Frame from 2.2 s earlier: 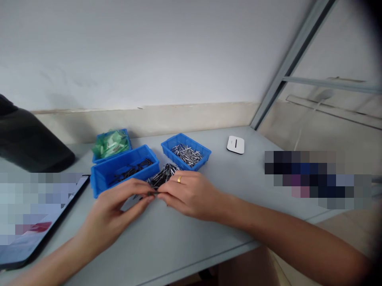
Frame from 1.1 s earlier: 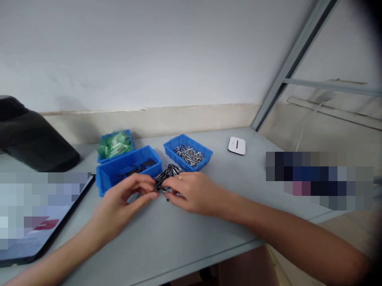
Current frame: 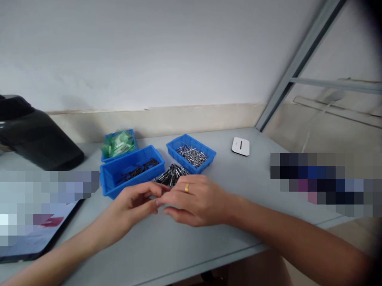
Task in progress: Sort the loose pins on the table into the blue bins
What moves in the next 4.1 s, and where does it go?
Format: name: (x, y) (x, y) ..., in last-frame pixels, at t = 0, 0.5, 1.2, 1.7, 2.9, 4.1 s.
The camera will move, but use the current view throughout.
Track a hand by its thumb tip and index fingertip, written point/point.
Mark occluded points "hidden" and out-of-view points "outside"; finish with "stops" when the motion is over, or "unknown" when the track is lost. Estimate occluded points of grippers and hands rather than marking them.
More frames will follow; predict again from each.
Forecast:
left hand: (163, 201)/(165, 205) (161, 199)/(162, 201) (156, 198)/(159, 201) (157, 195)/(158, 199) (164, 208)/(159, 217) (163, 210)/(160, 214)
right hand: (165, 211)/(162, 201) (169, 193)/(172, 194) (165, 203)/(169, 199) (169, 196)/(166, 197) (169, 204)/(169, 209) (170, 208)/(166, 208)

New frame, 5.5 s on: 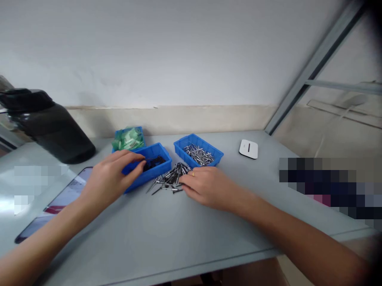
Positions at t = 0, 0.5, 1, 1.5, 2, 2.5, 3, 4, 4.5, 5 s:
silver rivet pin: hidden hidden hidden hidden (172, 190) (172, 189) (166, 190) (173, 193) (165, 187) (164, 186)
left hand: (144, 164)/(143, 163) (164, 192)/(166, 187) (163, 188)/(163, 189) (164, 191)/(166, 191) (165, 191)/(166, 192) (166, 191)/(170, 190) (167, 189)/(171, 192) (169, 196)/(171, 201) (166, 188)/(168, 190) (166, 189)/(169, 189)
right hand: (183, 186)/(185, 187) (185, 194)/(184, 194) (181, 199)/(183, 198) (180, 199)/(182, 200) (186, 189)/(186, 192) (176, 192)/(182, 194) (175, 193)/(180, 193) (179, 192)/(180, 191) (178, 190)/(181, 191) (179, 193)/(183, 196)

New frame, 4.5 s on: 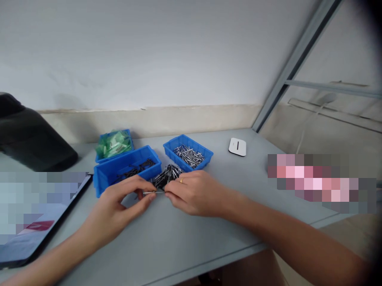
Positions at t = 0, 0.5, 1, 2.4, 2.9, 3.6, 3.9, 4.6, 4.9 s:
silver rivet pin: (153, 192) (152, 191) (158, 187) (162, 198) (161, 197) (145, 197) (145, 192) (150, 194) (151, 184)
left hand: (154, 193)/(157, 195) (154, 194)/(158, 194) (150, 188)/(150, 193) (158, 204)/(161, 211) (156, 200)/(159, 207) (152, 198)/(158, 196) (151, 195)/(156, 194) (156, 197)/(160, 200) (154, 191)/(156, 196)
right hand: (167, 194)/(171, 195) (168, 197)/(173, 199) (172, 191)/(174, 194) (169, 193)/(170, 193) (170, 193)/(169, 194) (162, 199)/(164, 200) (160, 204)/(165, 200) (167, 197)/(169, 199) (167, 196)/(164, 194)

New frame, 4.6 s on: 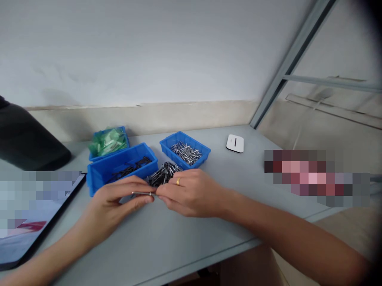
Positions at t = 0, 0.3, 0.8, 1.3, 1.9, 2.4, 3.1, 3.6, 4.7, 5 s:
silver rivet pin: (145, 193) (146, 183) (153, 189) (155, 183) (156, 183) (155, 182) (155, 182) (154, 181) hidden hidden
left hand: (152, 196)/(155, 199) (149, 190)/(152, 195) (152, 192)/(155, 192) (149, 188)/(151, 190) (148, 189)/(151, 192) (148, 187)/(148, 191) (148, 187)/(149, 190) (143, 187)/(146, 188) (144, 192)/(151, 189) (154, 204)/(157, 205)
right hand: (162, 195)/(165, 197) (163, 195)/(160, 193) (165, 186)/(167, 190) (169, 180)/(171, 185) (170, 180)/(173, 187) (169, 181)/(172, 186) (169, 180)/(173, 185) (167, 180)/(169, 182) (176, 167)/(179, 165) (172, 171)/(175, 165)

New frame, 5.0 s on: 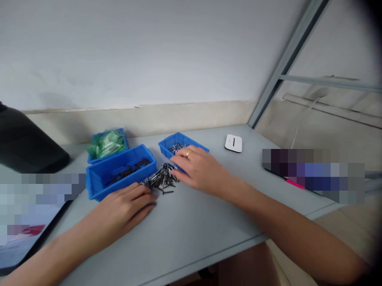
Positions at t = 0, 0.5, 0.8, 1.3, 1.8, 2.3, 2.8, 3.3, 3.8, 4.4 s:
black screw: (168, 192) hidden hidden hidden (158, 195) (156, 195) (156, 193) (154, 197) hidden hidden
left hand: (153, 205)/(156, 206) (153, 204)/(158, 205) (152, 203)/(157, 202) (153, 205)/(155, 209) (151, 202)/(157, 201) (151, 200)/(157, 197) (150, 197)/(157, 196) (151, 200)/(156, 198) (150, 203)/(151, 210) (153, 203)/(156, 208)
right hand: (171, 172)/(174, 166) (173, 195)/(171, 199) (175, 191)/(169, 195) (165, 198)/(160, 200) (161, 197)/(167, 194) (160, 195)/(167, 194) (160, 194)/(168, 194) (158, 197)/(166, 197) (161, 202)/(150, 202) (157, 204)/(160, 202)

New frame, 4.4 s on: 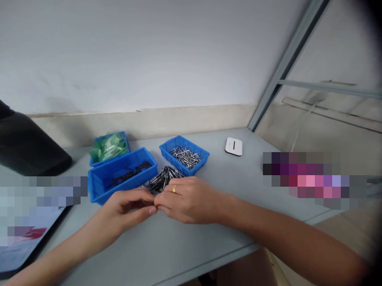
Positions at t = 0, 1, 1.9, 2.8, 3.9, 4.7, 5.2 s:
black screw: hidden (156, 209) (156, 192) hidden hidden hidden hidden
silver rivet pin: hidden hidden hidden hidden hidden (158, 202) (151, 199)
left hand: (154, 206)/(157, 211) (151, 216)/(149, 226) (149, 196)/(154, 195) (148, 201)/(152, 195) (142, 203)/(153, 196) (154, 199)/(150, 205) (153, 199)/(158, 199)
right hand: (159, 207)/(162, 205) (160, 203)/(158, 201) (162, 192)/(164, 193) (167, 205)/(169, 202) (163, 202)/(167, 202) (160, 204)/(166, 203) (162, 196)/(166, 197)

